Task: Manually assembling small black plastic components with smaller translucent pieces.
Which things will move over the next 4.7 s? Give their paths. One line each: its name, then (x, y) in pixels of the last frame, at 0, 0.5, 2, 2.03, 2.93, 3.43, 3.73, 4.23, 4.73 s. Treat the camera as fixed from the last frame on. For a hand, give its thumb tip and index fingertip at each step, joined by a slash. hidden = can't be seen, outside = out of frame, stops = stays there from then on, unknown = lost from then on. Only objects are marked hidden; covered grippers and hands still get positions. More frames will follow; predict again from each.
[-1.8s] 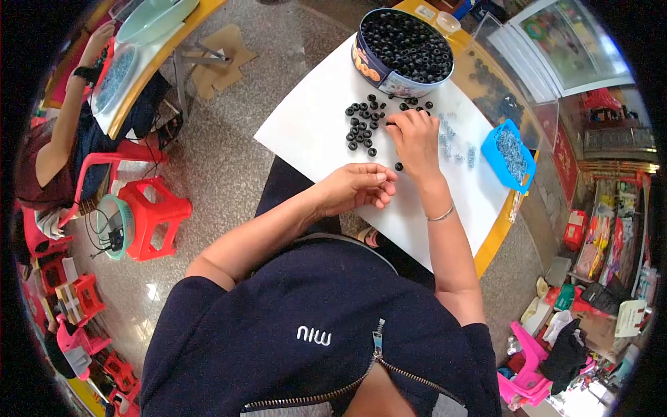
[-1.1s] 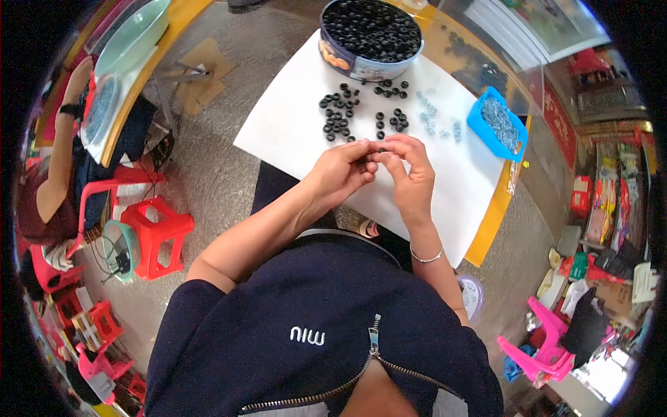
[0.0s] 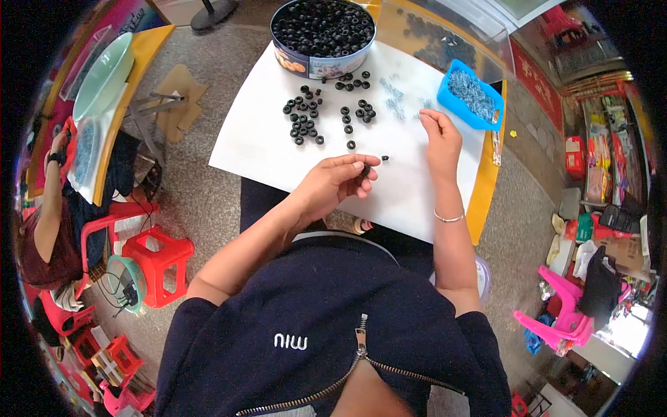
black plastic wheel: (365, 170) (373, 154) (360, 160) (360, 160) (365, 164) (362, 168) (361, 169) (364, 170) (366, 172)
small black plastic pin: (385, 157) hidden (387, 155) (388, 154) (371, 164) hidden hidden hidden (373, 170)
small translucent plastic piece: (420, 115) (380, 155) hidden hidden hidden hidden hidden hidden hidden
left hand: (363, 164)/(377, 165) (365, 150)/(378, 146) (352, 159)/(363, 155) (352, 159)/(364, 155) (363, 168)/(369, 161) (361, 170)/(366, 164) (360, 172)/(366, 167) (359, 166)/(369, 169) (361, 171)/(372, 167)
right hand: (421, 118)/(420, 114) (389, 158)/(384, 150) (389, 159)/(389, 150) (391, 159)/(391, 152) (375, 168)/(378, 163) (373, 172)/(374, 168) (372, 172)/(371, 170) (366, 179)/(370, 173) (374, 175)/(377, 170)

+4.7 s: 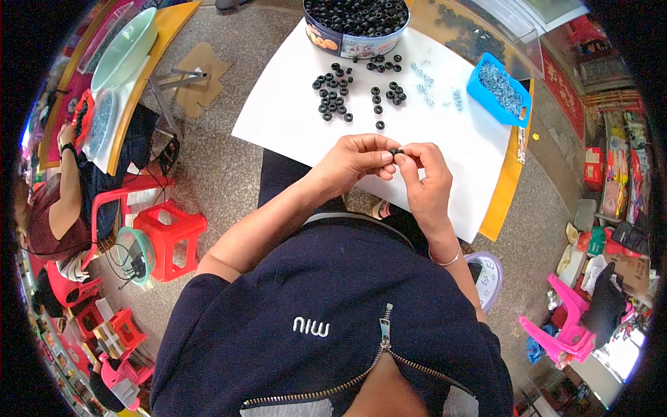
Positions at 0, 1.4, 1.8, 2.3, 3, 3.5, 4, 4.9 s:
black plastic wheel: (394, 153) (394, 152) (392, 158) (384, 144) (392, 148) (488, 23) hidden hidden
black plastic wheel: (379, 125) (379, 125) (379, 125) (379, 125) (379, 125) (379, 125) (380, 125) (367, 137)
left hand: (388, 152)/(400, 149) (390, 154)/(398, 151) (387, 149)/(396, 153) (377, 133)/(396, 138) (383, 137)/(400, 133) (368, 137)/(380, 142) (362, 138)/(373, 140) (361, 135)/(372, 132)
right hand: (402, 157)/(405, 152) (401, 159)/(404, 155) (397, 166)/(400, 158) (419, 156)/(420, 153) (398, 152)/(400, 139) (491, 25)/(496, 22) (381, 134)/(386, 124) (440, 129)/(443, 123)

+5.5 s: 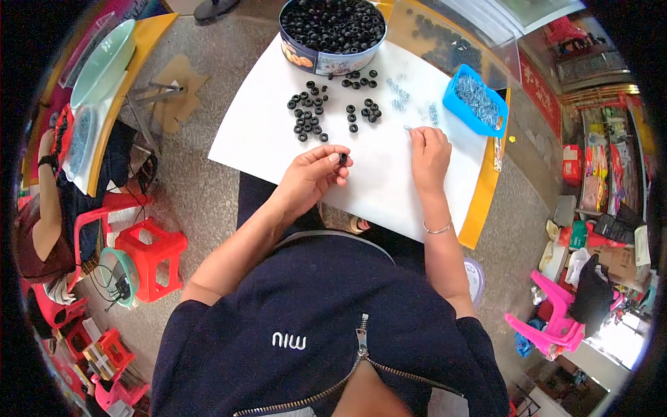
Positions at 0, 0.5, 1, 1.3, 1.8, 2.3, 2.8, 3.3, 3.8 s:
small translucent plastic piece: hidden hidden hidden hidden hidden (410, 135) (352, 159) hidden hidden
right hand: (412, 135)/(416, 135) (411, 157)/(412, 141) (416, 161)/(422, 145) (422, 138)/(428, 125) (426, 149)/(428, 145) (414, 138)/(412, 132) (360, 161)/(359, 157) (354, 167)/(355, 165) (338, 96)/(336, 89)

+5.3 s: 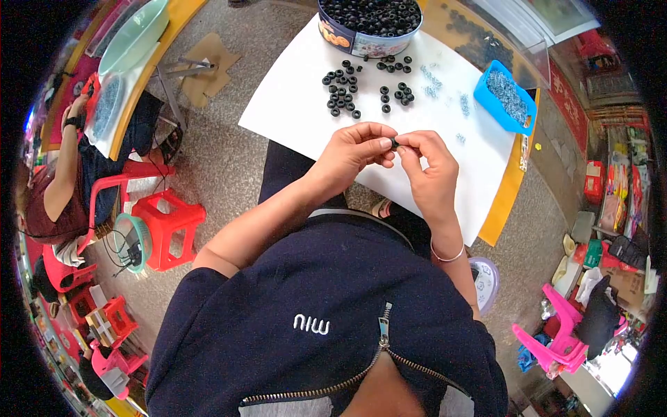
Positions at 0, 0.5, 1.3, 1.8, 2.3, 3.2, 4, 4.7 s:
left hand: (386, 139)/(393, 134) (390, 142)/(397, 137) (390, 146)/(398, 147) (394, 152)/(400, 154) (381, 136)/(399, 143) (377, 134)/(394, 144) (377, 140)/(394, 145) (373, 138)/(389, 141)
right hand: (405, 147)/(403, 139) (406, 151)/(406, 143) (404, 151)/(402, 145) (399, 163)/(400, 152) (414, 158)/(415, 152) (417, 159)/(416, 155) (514, 39)/(518, 37) (405, 107)/(407, 97)

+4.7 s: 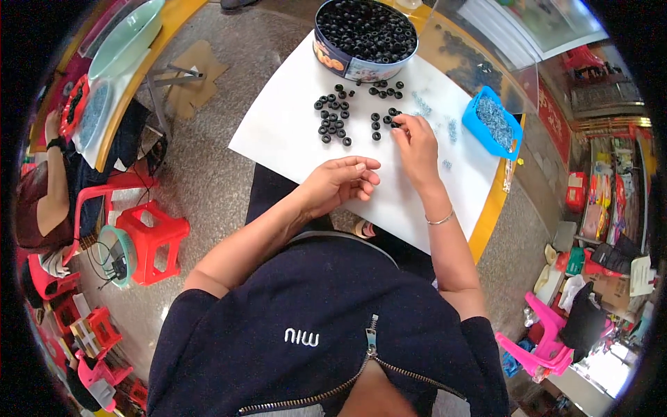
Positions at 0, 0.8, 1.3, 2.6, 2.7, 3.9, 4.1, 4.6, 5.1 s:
black plastic wheel: (395, 124) (370, 178) (369, 176) (360, 161) (361, 161) (369, 174) (369, 176) (372, 178) hidden
left hand: (362, 165)/(378, 167) (365, 169)/(375, 171) (364, 167)/(375, 171) (354, 153)/(368, 154) (354, 153)/(367, 155) (364, 163)/(371, 166) (365, 165)/(372, 168) (364, 175)/(368, 176) (369, 180)/(372, 183)
right hand: (394, 132)/(397, 122) (393, 168)/(392, 160) (437, 131)/(440, 129) (364, 95)/(362, 90) (361, 92)/(359, 87) (375, 176)/(377, 169) (375, 178)/(377, 173) (375, 187)/(378, 182) (377, 195)/(382, 191)

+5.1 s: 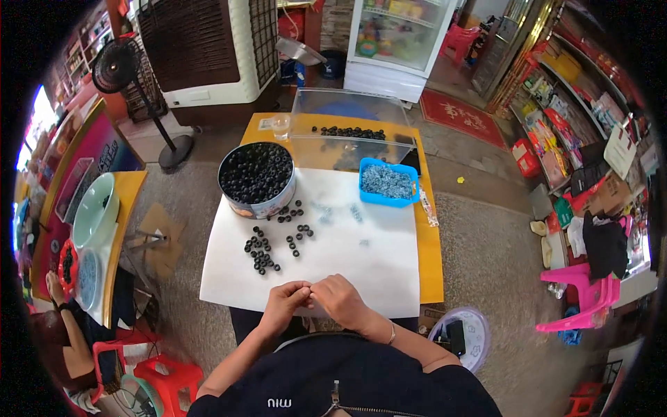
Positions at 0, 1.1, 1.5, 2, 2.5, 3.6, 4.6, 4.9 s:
black plastic wheel: (295, 252) (295, 252) (295, 252) (295, 252) (295, 252) (320, 262) stops
left hand: (308, 287)/(313, 287) (314, 283)/(322, 285) (313, 276)/(322, 275) (306, 273)/(315, 266) (299, 277)/(308, 275) (272, 185)/(272, 166) (290, 182)/(276, 164) (284, 171)/(275, 163)
right hand: (316, 296)/(318, 292) (327, 293)/(328, 283) (328, 291)/(328, 280) (347, 204)/(346, 196) (319, 222)/(320, 216) (323, 266)/(322, 258) stops

